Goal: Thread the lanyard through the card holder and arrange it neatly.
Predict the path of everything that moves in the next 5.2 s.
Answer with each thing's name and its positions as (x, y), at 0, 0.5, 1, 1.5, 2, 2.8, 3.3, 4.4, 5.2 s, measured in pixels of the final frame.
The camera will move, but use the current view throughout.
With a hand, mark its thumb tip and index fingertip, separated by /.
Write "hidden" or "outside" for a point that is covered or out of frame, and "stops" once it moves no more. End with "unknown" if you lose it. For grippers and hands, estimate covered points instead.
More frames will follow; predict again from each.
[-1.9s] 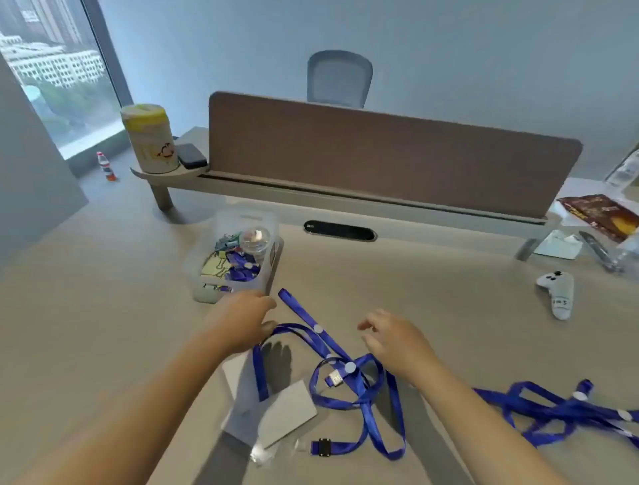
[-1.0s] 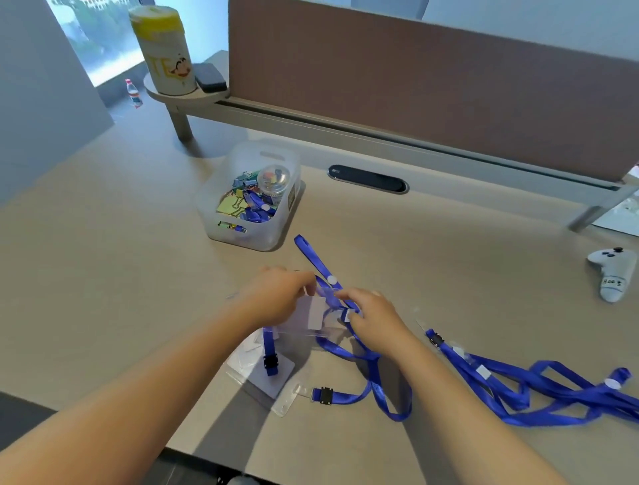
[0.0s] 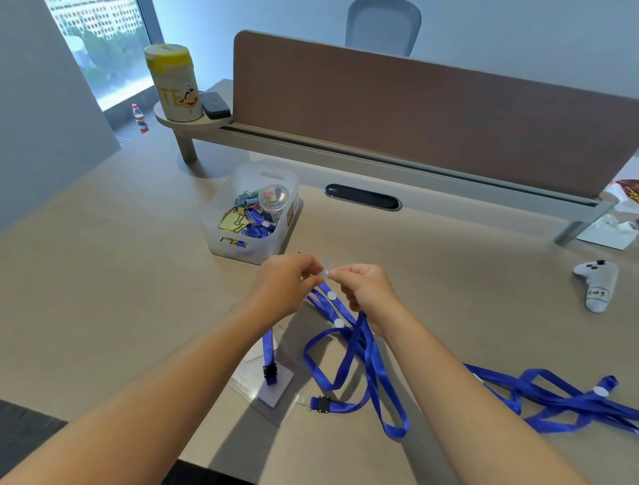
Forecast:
clear card holder with white card: hidden hidden hidden (311, 292) (325, 251) (299, 224) (288, 280) (192, 197) (183, 170)
blue lanyard: (359, 360) (357, 349) (357, 342) (346, 328) (349, 317) (376, 337) (342, 350) (261, 198) (249, 220)
left hand: (324, 268)/(322, 258) (310, 298)/(316, 281) (316, 276)/(314, 271) (322, 233)/(325, 237) (321, 222)/(334, 194) (279, 258)/(291, 233) (276, 277)/(281, 262) (181, 210)/(194, 197) (181, 177)/(194, 170)
right hand: (326, 272)/(326, 280) (326, 266)/(323, 277) (330, 255)/(321, 265) (331, 243)/(328, 255) (342, 206)/(340, 214) (340, 235)/(340, 244) (336, 297)/(335, 292) (271, 162)/(277, 154) (261, 208)/(258, 203)

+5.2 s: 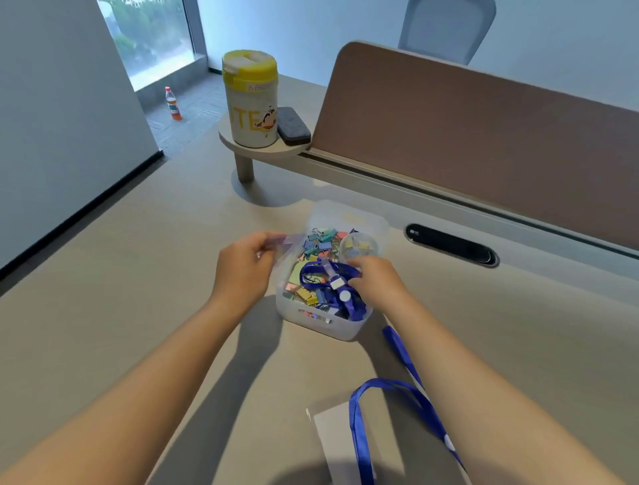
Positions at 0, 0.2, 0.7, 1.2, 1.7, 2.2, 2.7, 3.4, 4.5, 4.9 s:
clear card holder with white card: (284, 251) (311, 252) (428, 350) (558, 458) (523, 433) outside outside outside outside outside
left hand: (266, 243)/(280, 231) (300, 246)/(312, 232) (522, 418)/(529, 414) (539, 450)/(549, 438) (510, 427)/(530, 408) (503, 469)/(519, 440) (512, 460)/(523, 432) (534, 480)/(545, 444) outside/(554, 474) outside
right hand: (354, 277)/(345, 264) (385, 281)/(376, 267) (603, 479)/(583, 456) outside (615, 444)/(590, 423) (627, 482)/(605, 441) (597, 464)/(572, 466) outside outside outside

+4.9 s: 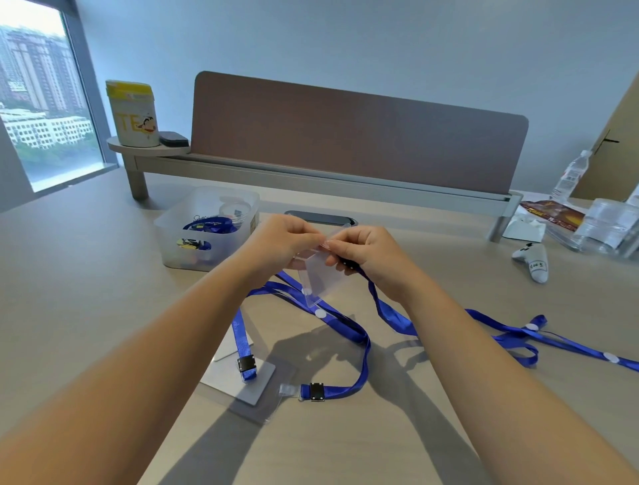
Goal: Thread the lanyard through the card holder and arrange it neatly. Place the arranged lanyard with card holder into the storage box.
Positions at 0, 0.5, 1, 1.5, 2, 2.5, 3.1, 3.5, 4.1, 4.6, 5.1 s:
clear card holder with white card: (321, 272) (322, 265) (321, 254) (291, 227) (284, 187) (270, 199) (298, 214) (291, 233) stops
blue lanyard: (391, 315) (471, 325) (387, 306) (398, 312) (420, 275) (421, 212) (422, 206) (403, 244) (409, 249) stops
clear card holder with white card: (229, 343) (229, 343) (229, 343) (229, 343) (229, 343) (229, 343) (229, 343) (229, 343) (229, 343) (229, 343) (218, 309)
blue lanyard: (290, 294) (290, 294) (290, 294) (290, 294) (290, 294) (290, 294) (290, 294) (290, 294) (290, 294) (290, 294) (262, 314)
left hand: (325, 232)/(328, 237) (322, 220)/(327, 230) (317, 216)/(325, 233) (297, 232)/(304, 241) (296, 196)/(301, 200) (283, 208)/(287, 212) (310, 221)/(311, 223) (306, 236)/(303, 240) (283, 259)/(282, 254) (243, 405)/(257, 340) (228, 291)/(226, 302)
right hand: (324, 239)/(318, 250) (320, 224)/(314, 235) (318, 222)/(313, 234) (343, 260)/(333, 245) (403, 208)/(388, 235) (448, 206)/(445, 203) (446, 206)/(447, 201) (436, 239)/(427, 250) (366, 260)/(360, 259) (317, 317)/(313, 317) (310, 315)/(305, 313)

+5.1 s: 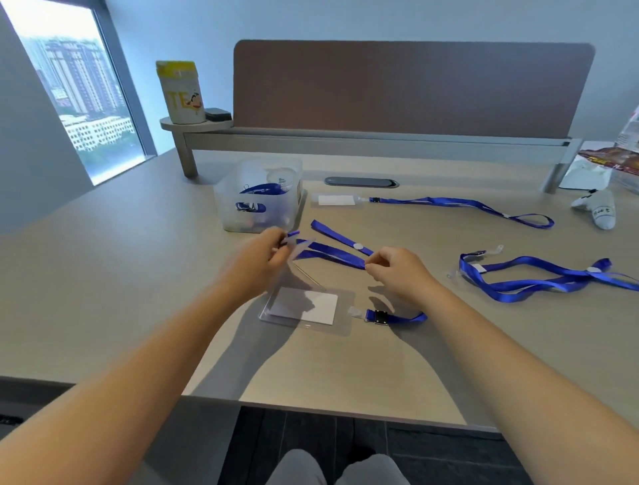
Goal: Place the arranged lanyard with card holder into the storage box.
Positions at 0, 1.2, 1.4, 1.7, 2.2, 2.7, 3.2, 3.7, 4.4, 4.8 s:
clear card holder with white card: (285, 255) (294, 256) (292, 267) (266, 262) (266, 269) (282, 285) (331, 261) (325, 257) (320, 245) (320, 241)
blue lanyard: (327, 254) (346, 272) (351, 273) (348, 293) (355, 284) (358, 285) (360, 297) (353, 293) (342, 284) (353, 282)
left hand: (294, 237)/(292, 247) (328, 214)/(336, 213) (334, 229)/(333, 216) (317, 222)/(325, 214) (306, 223)/(308, 217) (305, 213)/(308, 233) (320, 215)/(317, 208) (308, 253)/(308, 236) (311, 185)/(323, 194) (318, 198)/(327, 195)
right hand: (367, 261)/(361, 261) (358, 227)/(345, 196) (345, 242)/(319, 229) (341, 243)/(332, 249) (326, 248)/(318, 232) (326, 236)/(323, 245) (320, 220)/(320, 235) (325, 213)/(327, 224) (321, 191)/(319, 203) (328, 192)/(325, 203)

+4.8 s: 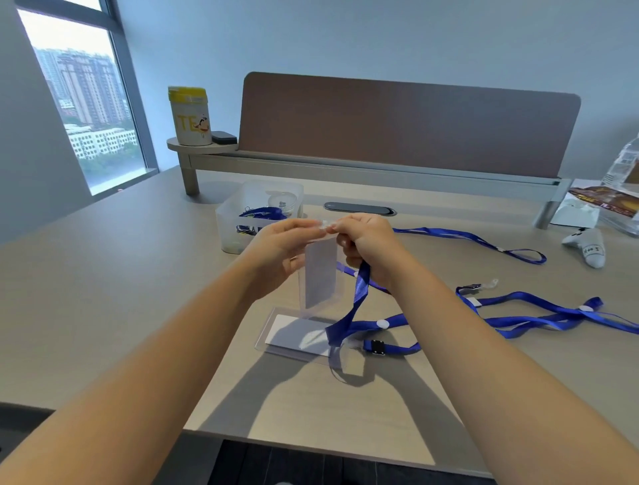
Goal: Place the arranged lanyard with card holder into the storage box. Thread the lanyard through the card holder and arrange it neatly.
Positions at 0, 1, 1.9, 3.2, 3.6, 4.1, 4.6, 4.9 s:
clear card holder with white card: (321, 271) (328, 252) (306, 263) (218, 208) (321, 227) (403, 266) (406, 261) (411, 245)
blue lanyard: (351, 315) (370, 295) (376, 341) (262, 210) stops
blue lanyard: (529, 318) (529, 318) (529, 318) (529, 318) (529, 318) (560, 316) (501, 316) (516, 296)
left hand: (321, 229)/(329, 227) (316, 263)/(323, 255) (297, 257)/(303, 249) (211, 196)/(216, 192) (310, 221)/(316, 215) (396, 258)/(406, 252) (398, 254)/(407, 248) (402, 244)/(411, 236)
right hand: (330, 224)/(328, 235) (401, 211)/(397, 200) (372, 304)/(368, 284) (273, 202)/(286, 205) (396, 253)/(398, 258) (481, 289)/(484, 307) (474, 284)/(479, 290) (468, 251)/(470, 245)

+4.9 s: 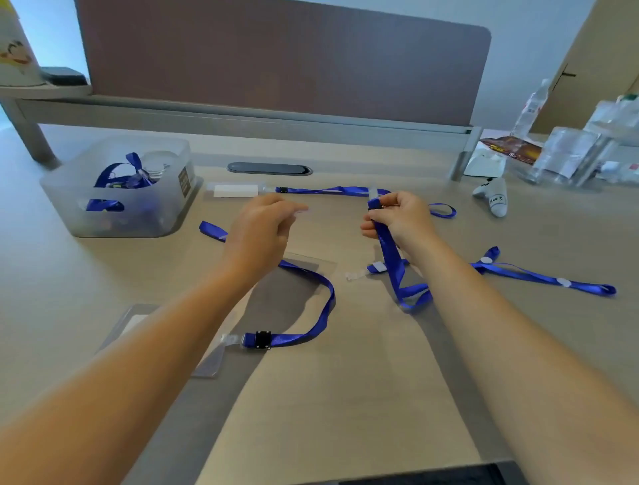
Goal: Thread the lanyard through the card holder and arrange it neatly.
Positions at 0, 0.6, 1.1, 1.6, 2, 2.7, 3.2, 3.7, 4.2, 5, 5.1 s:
clear card holder with white card: (301, 210) (277, 236) (273, 214) (269, 200) (198, 195) (268, 254) (265, 260) (250, 243) (251, 213) (156, 145) (151, 136)
blue lanyard: (397, 270) (384, 305) (363, 307) (343, 320) (338, 343) (343, 333) (334, 327) (312, 332) (290, 330) (327, 280) (339, 270)
left hand: (288, 210)/(301, 198) (265, 201)/(279, 182) (266, 204)/(270, 181) (248, 198)/(258, 166) (239, 238)/(266, 210) (261, 195)/(270, 201) (257, 194)/(261, 209) (248, 198)/(247, 203) (242, 190)/(239, 199) (191, 151)/(205, 166) (185, 142)/(197, 157)
right hand: (370, 212)/(371, 205) (322, 209)/(323, 227) (316, 211)/(316, 224) (298, 193)/(287, 216) (284, 202)/(281, 227) (261, 208)/(259, 217) (259, 204)/(253, 211) (250, 212)/(237, 222) (245, 201)/(231, 216) (304, 204)/(305, 197) (323, 190)/(336, 207)

